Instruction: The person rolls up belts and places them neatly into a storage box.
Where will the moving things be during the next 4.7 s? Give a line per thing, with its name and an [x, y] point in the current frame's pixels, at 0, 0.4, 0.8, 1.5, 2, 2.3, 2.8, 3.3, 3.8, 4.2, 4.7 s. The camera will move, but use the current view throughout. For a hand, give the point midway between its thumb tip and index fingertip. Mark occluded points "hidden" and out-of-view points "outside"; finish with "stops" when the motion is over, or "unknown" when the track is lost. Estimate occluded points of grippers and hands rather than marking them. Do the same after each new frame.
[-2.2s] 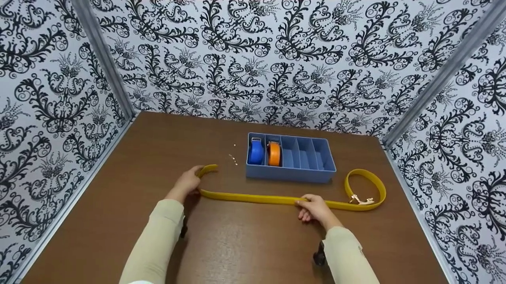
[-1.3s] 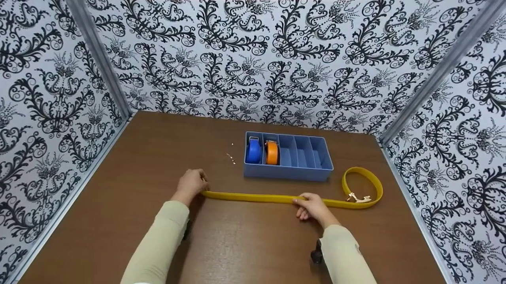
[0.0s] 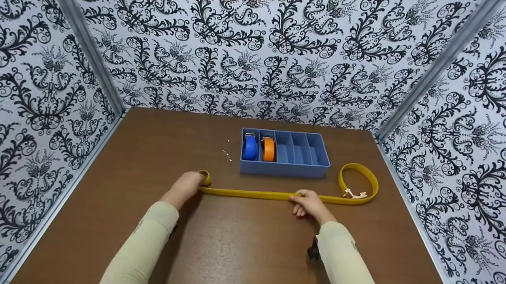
left hand: [203, 188] [202, 192] [204, 198] [211, 197] [214, 191] [213, 190] [217, 192] [225, 196] [228, 192] [232, 199] [234, 199]

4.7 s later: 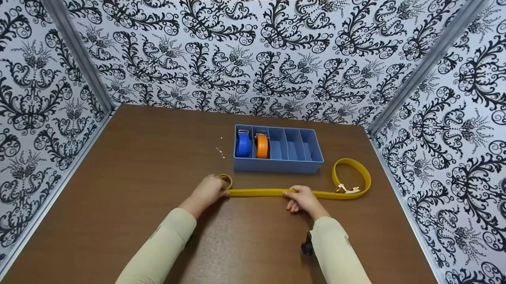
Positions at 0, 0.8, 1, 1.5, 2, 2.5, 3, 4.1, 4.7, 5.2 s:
yellow belt: [281, 192] [282, 192] [282, 192] [282, 192] [281, 191] [294, 181] [289, 172] [293, 174] [295, 174] [294, 178]
left hand: [228, 197] [230, 189] [228, 194] [237, 200] [238, 200] [244, 202] [252, 212] [246, 208] [251, 199] [247, 193]
right hand: [286, 197] [286, 196] [285, 196] [286, 195] [285, 194] [267, 189] [257, 199] [259, 207] [255, 206] [251, 206]

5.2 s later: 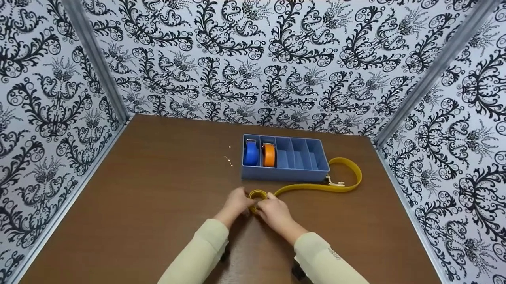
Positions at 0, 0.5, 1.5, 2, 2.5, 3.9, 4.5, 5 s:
yellow belt: [300, 186] [301, 192] [303, 200] [301, 200] [299, 203] [300, 195] [304, 211] [254, 189]

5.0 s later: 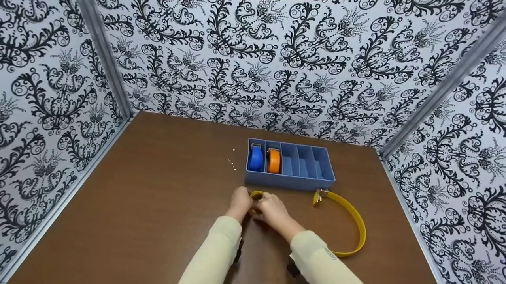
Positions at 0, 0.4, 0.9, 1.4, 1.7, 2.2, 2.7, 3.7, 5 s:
yellow belt: [258, 195] [259, 208] stops
right hand: [257, 215] [265, 213] [266, 203] [265, 203] [267, 203] [266, 204] [266, 204] [268, 205] [261, 215]

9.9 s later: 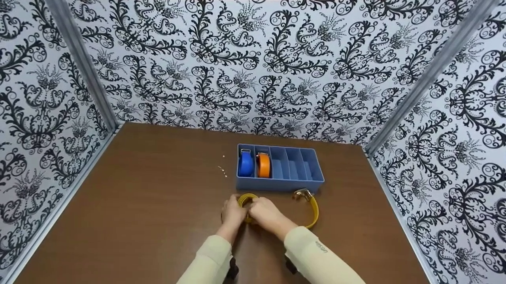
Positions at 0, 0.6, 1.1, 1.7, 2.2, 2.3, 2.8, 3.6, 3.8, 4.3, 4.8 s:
yellow belt: [247, 205] [249, 216] [251, 218] [245, 210] [245, 209] [244, 211] [247, 218] [246, 211] [246, 210] [245, 215] [247, 220]
right hand: [253, 218] [257, 229] [261, 226] [251, 222] [247, 222] [247, 224] [256, 229] [248, 227] [247, 227] [248, 230] [255, 233]

